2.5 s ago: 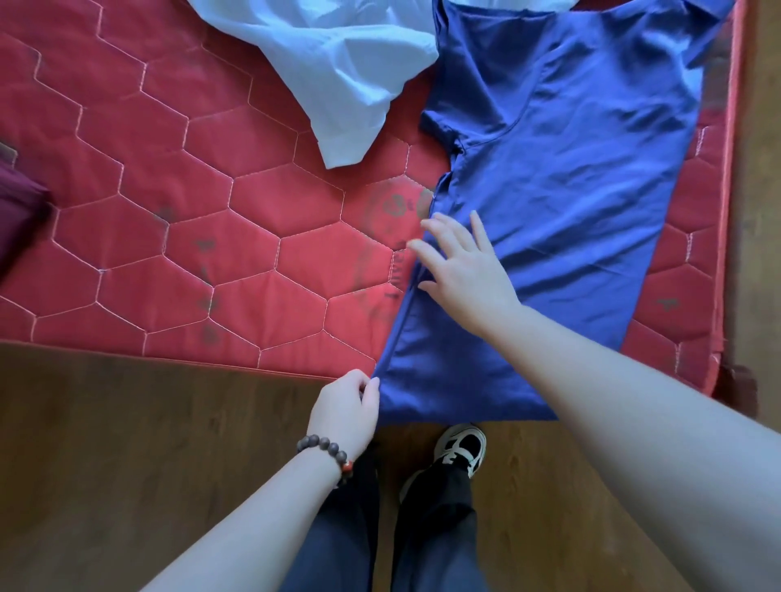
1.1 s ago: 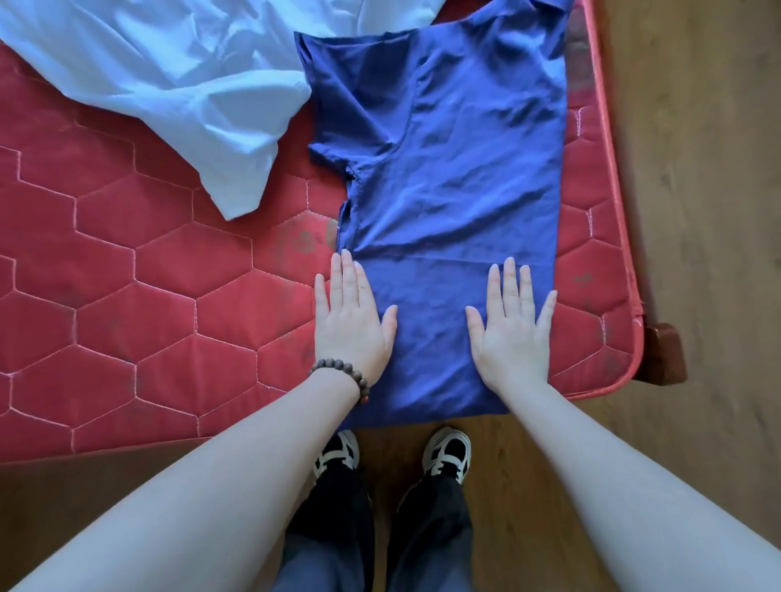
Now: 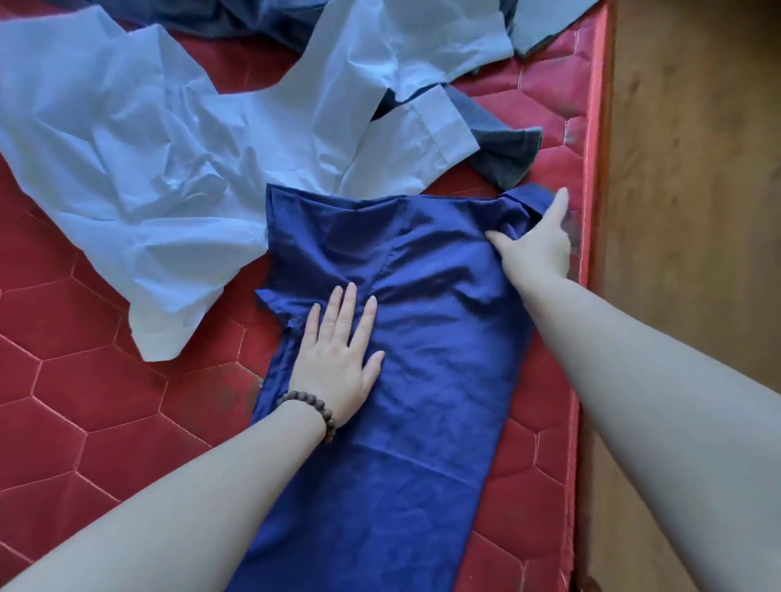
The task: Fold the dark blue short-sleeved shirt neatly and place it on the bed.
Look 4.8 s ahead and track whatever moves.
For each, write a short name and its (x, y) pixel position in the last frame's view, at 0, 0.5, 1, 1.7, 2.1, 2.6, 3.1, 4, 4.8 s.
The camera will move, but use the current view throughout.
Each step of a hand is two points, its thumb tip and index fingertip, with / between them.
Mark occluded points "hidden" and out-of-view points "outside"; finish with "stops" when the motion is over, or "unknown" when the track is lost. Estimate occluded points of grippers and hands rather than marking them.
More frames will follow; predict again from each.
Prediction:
dark blue short-sleeved shirt: (403, 378) (428, 364) (412, 386) (390, 404) (389, 415) (411, 356) (419, 378) (407, 383) (416, 372)
left hand: (377, 349)/(364, 302) (413, 322)/(396, 272) (392, 355)/(389, 303) (307, 478)/(298, 413) (367, 378)/(365, 324) (366, 380)/(365, 322) (363, 377)/(363, 327) (327, 337)/(352, 313) (378, 306)/(384, 274)
right hand: (491, 228)/(566, 191) (477, 250)/(512, 197) (450, 372)/(480, 334) (388, 518)/(428, 478) (383, 325)/(397, 285) (331, 201)/(341, 190) (471, 277)/(436, 282) (426, 234)/(441, 245) (428, 247)/(445, 245)

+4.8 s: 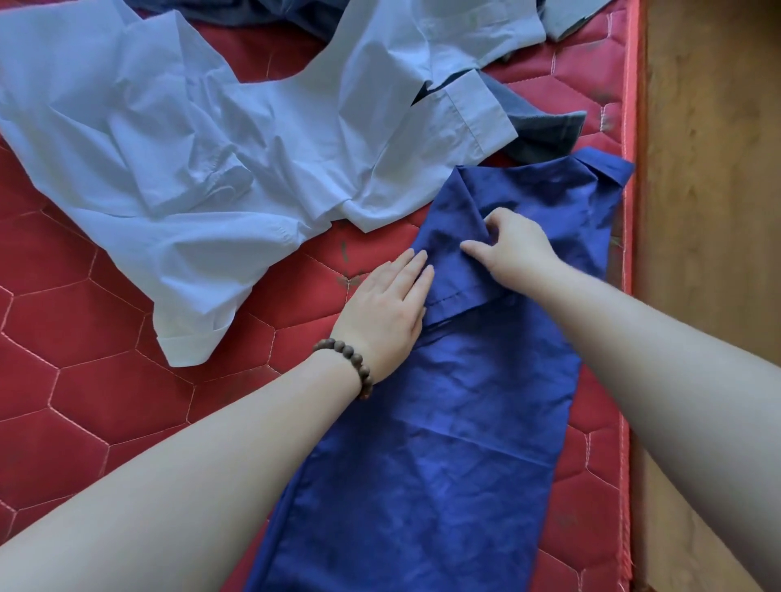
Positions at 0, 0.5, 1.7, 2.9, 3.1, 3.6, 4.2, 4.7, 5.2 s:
dark blue short-sleeved shirt: (458, 372) (455, 368) (454, 381) (436, 450) (438, 453) (432, 459) (442, 441) (430, 442) (480, 386)
left hand: (418, 303)/(420, 269) (425, 324)/(426, 274) (428, 324)/(422, 270) (245, 540)/(297, 503) (250, 534)/(315, 519) (255, 558)/(325, 570) (308, 456)/(291, 487) (300, 448)/(300, 451) (374, 276)/(386, 275)
right hand: (466, 239)/(484, 238) (443, 237)/(445, 197) (488, 294)/(511, 249) outside/(523, 565) outside/(515, 578) outside (489, 551)/(471, 552) (493, 493)/(492, 499) (641, 382)/(646, 358)

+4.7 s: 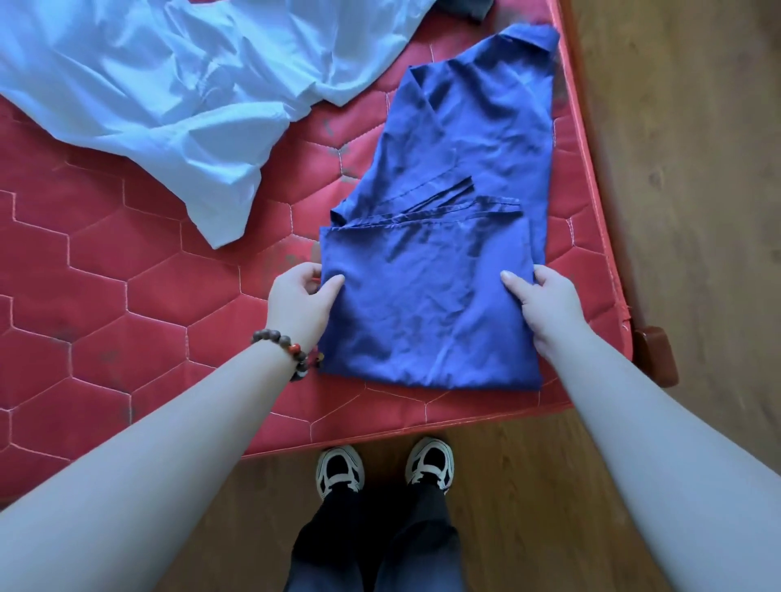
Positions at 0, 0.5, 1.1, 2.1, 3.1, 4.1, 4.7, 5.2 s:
dark blue short-sleeved shirt: (439, 244) (459, 149) (458, 156) (454, 169) (447, 160) (472, 216) (471, 228) outside
left hand: (339, 277)/(339, 281) (355, 90)/(364, 79) (379, 60)/(385, 54) (450, 134)/(448, 92) (398, 221)/(400, 180) (497, 154)/(508, 112) (469, 155)/(451, 133) outside
right hand: (500, 274)/(502, 282) (581, 111)/(577, 84) (547, 73)/(549, 62) (467, 98)/(479, 60) (489, 229)/(501, 189) (517, 194)/(555, 168) (530, 185)/(566, 176) outside

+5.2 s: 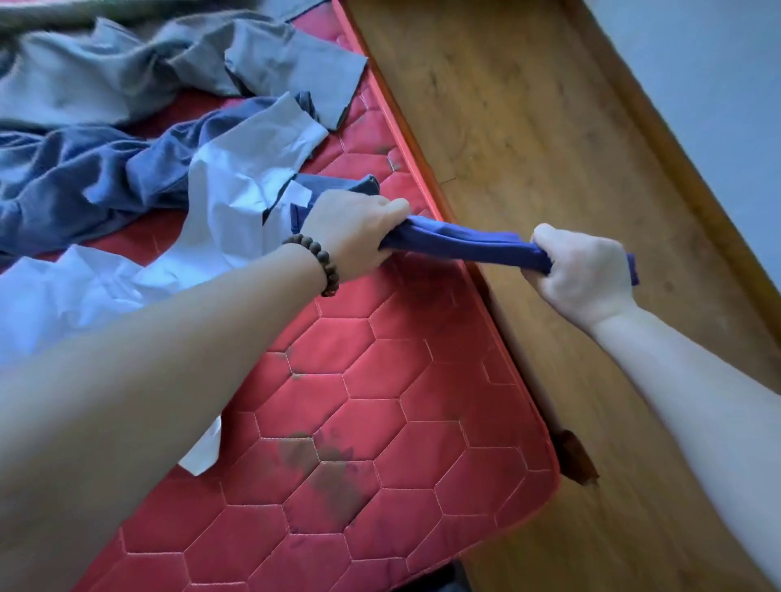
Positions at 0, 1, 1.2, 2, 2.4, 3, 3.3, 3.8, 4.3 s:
dark blue short-sleeved shirt: (464, 244) (397, 378) (392, 385) (387, 375) (391, 373) (392, 376) (391, 375) (381, 357) (378, 354)
left hand: (382, 243)/(381, 231) (302, 398)/(298, 367) (320, 387)/(299, 364) (359, 370)/(353, 336) (358, 374)/(351, 338) (303, 419)/(334, 388) (313, 429)/(345, 405) (315, 371)/(311, 385) (293, 360)/(281, 359)
right hand: (528, 262)/(545, 262) (383, 458)/(378, 436) (417, 356)/(419, 320) (380, 373)/(376, 335) (433, 382)/(441, 345) (501, 377)/(472, 347) (490, 401)/(441, 398) (438, 362)/(444, 368) (453, 351)/(461, 352)

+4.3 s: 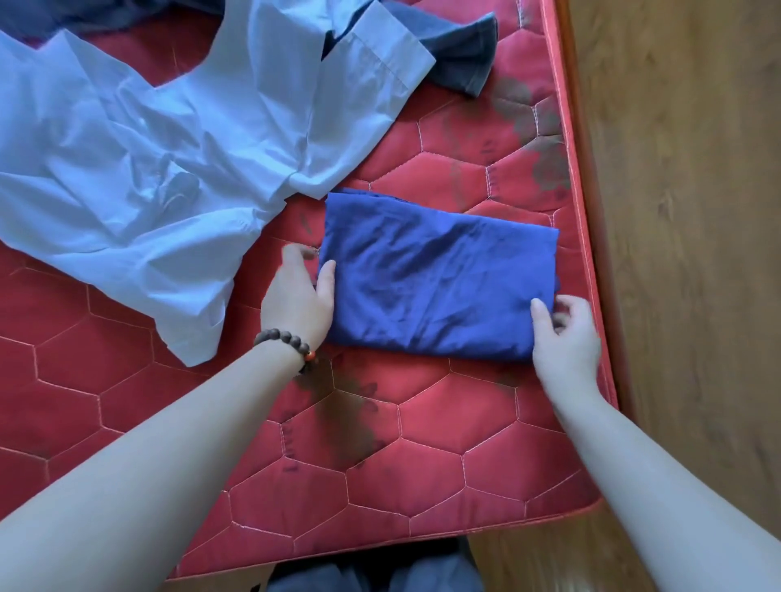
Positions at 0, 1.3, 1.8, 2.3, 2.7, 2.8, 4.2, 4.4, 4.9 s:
dark blue short-sleeved shirt: (437, 281) (438, 270) (407, 334) (65, 518) outside outside outside outside outside
left hand: (327, 260)/(312, 256) (375, 261)/(364, 230) (346, 315)/(325, 284) (123, 474)/(86, 450) outside outside outside outside outside
right hand: (537, 303)/(544, 306) (485, 275)/(528, 240) (481, 304)/(497, 265) (252, 376)/(247, 323) outside outside outside outside outside

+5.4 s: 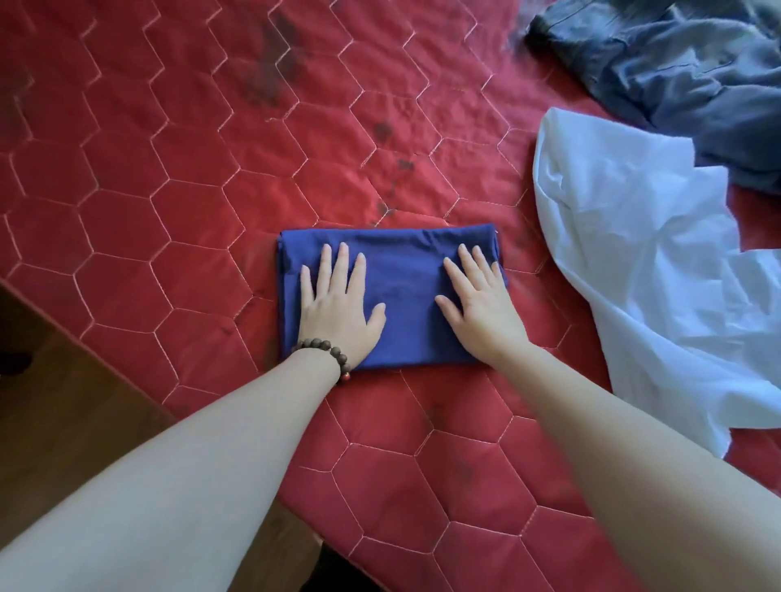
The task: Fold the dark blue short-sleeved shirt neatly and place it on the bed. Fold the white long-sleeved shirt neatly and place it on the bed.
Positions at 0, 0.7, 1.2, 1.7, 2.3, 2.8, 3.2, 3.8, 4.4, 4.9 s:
dark blue short-sleeved shirt: (393, 295) (658, 444) (658, 444) (658, 444) hidden hidden hidden hidden hidden hidden
white long-sleeved shirt: (665, 275) (713, 292) outside hidden hidden hidden hidden hidden hidden hidden
left hand: (380, 302)/(360, 253) (698, 451)/(690, 360) outside unknown
right hand: (438, 295)/(448, 258) (735, 409)/(770, 447) outside unknown

